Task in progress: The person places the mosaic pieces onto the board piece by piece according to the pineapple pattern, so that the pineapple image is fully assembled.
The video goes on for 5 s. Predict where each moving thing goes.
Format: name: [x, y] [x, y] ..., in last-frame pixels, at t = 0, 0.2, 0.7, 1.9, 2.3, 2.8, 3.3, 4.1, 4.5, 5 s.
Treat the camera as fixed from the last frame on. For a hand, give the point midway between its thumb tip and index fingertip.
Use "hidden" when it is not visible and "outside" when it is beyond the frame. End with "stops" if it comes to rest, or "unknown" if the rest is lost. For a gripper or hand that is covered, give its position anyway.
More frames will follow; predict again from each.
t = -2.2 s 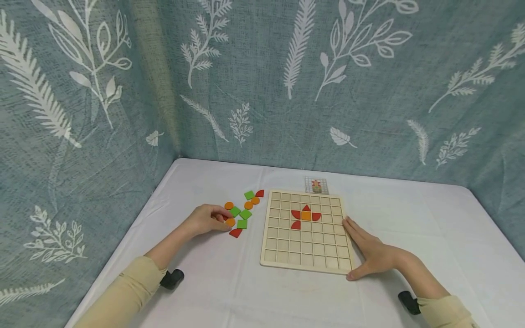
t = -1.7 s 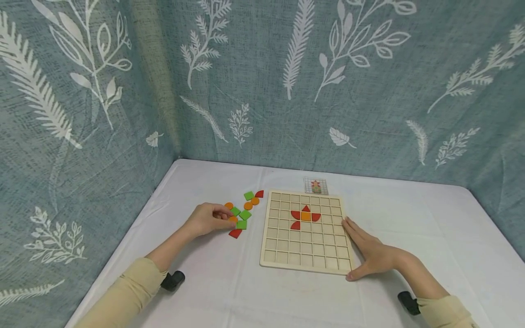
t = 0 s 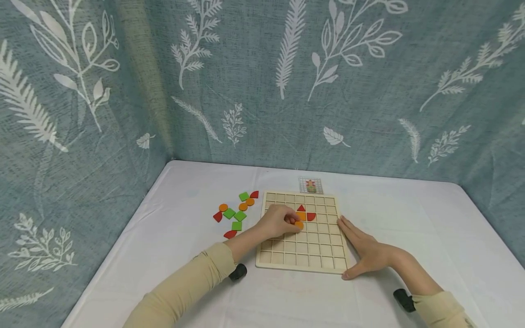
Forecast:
red quarter-circle mosaic piece: [217, 217] [217, 217] [217, 217] [217, 217] [217, 217] [218, 216] [224, 215] [256, 215] [287, 217] [309, 224]
left hand: [289, 224] [290, 223] [289, 222] [213, 222] [209, 215] [209, 216] [216, 216] [251, 215] [279, 217] [301, 226]

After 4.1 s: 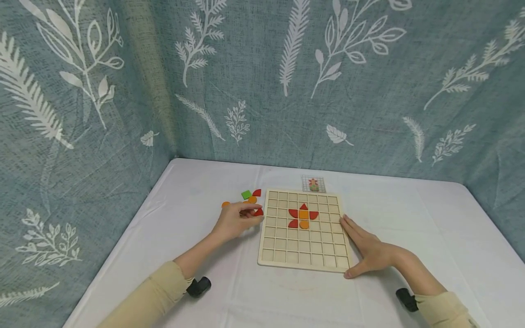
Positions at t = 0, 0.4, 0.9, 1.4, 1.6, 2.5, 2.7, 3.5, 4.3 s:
red quarter-circle mosaic piece: [258, 212] [289, 215] [312, 222] stops
left hand: [253, 212] [281, 215] [304, 224] [304, 223] [306, 223] [296, 211] [282, 206] [233, 217] [215, 203]

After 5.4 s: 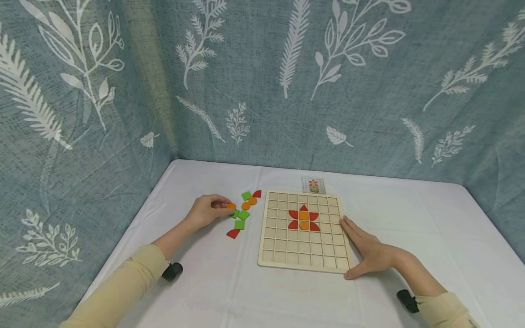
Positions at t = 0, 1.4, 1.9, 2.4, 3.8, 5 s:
orange round mosaic piece: [231, 207] [291, 234] stops
green square mosaic piece: [235, 214] [235, 214] [235, 214] [235, 214] [235, 214] [245, 209]
left hand: [224, 207] [281, 232] [281, 231] [271, 229] [221, 208] [234, 210]

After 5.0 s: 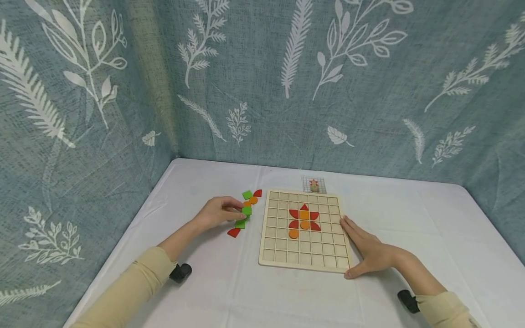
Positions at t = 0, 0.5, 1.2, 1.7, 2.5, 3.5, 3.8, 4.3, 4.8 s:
green square mosaic piece: [246, 210] [280, 225] [304, 234] stops
left hand: [235, 211] [268, 225] [292, 232] [292, 232] [255, 213] [235, 212] [234, 204] [237, 202] [238, 203]

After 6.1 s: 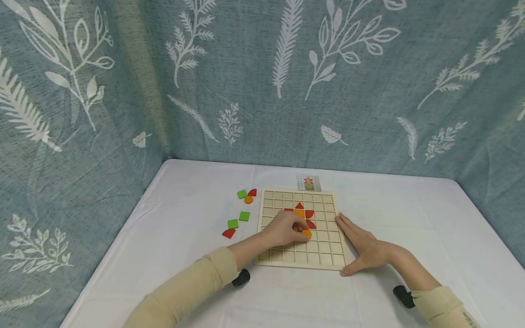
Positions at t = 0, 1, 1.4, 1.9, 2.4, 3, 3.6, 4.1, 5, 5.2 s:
green square mosaic piece: [244, 216] [244, 216] [244, 216] [244, 216] [245, 219] [246, 216] [278, 240] [289, 249] stops
left hand: [298, 232] [293, 227] [256, 217] [231, 216] [234, 218] [235, 217] [266, 239] [277, 247] [273, 241] [263, 230]

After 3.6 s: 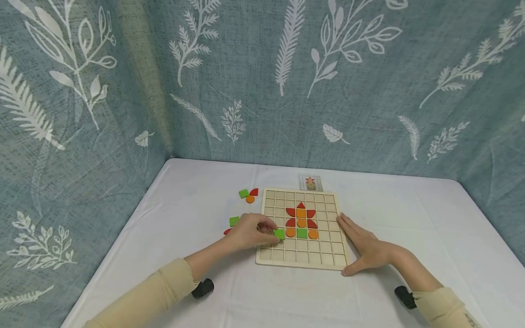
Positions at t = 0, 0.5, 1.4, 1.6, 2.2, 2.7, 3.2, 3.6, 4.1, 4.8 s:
green square mosaic piece: [279, 234] [289, 243] stops
orange round mosaic piece: [250, 199] [250, 199] [250, 199] [250, 199] [250, 199] [252, 200] [255, 200] [274, 212] [297, 242] [301, 245]
left hand: [267, 233] [277, 241] [273, 235] [264, 224] [241, 199] [243, 199] [246, 200] [264, 212] [288, 240] [291, 242]

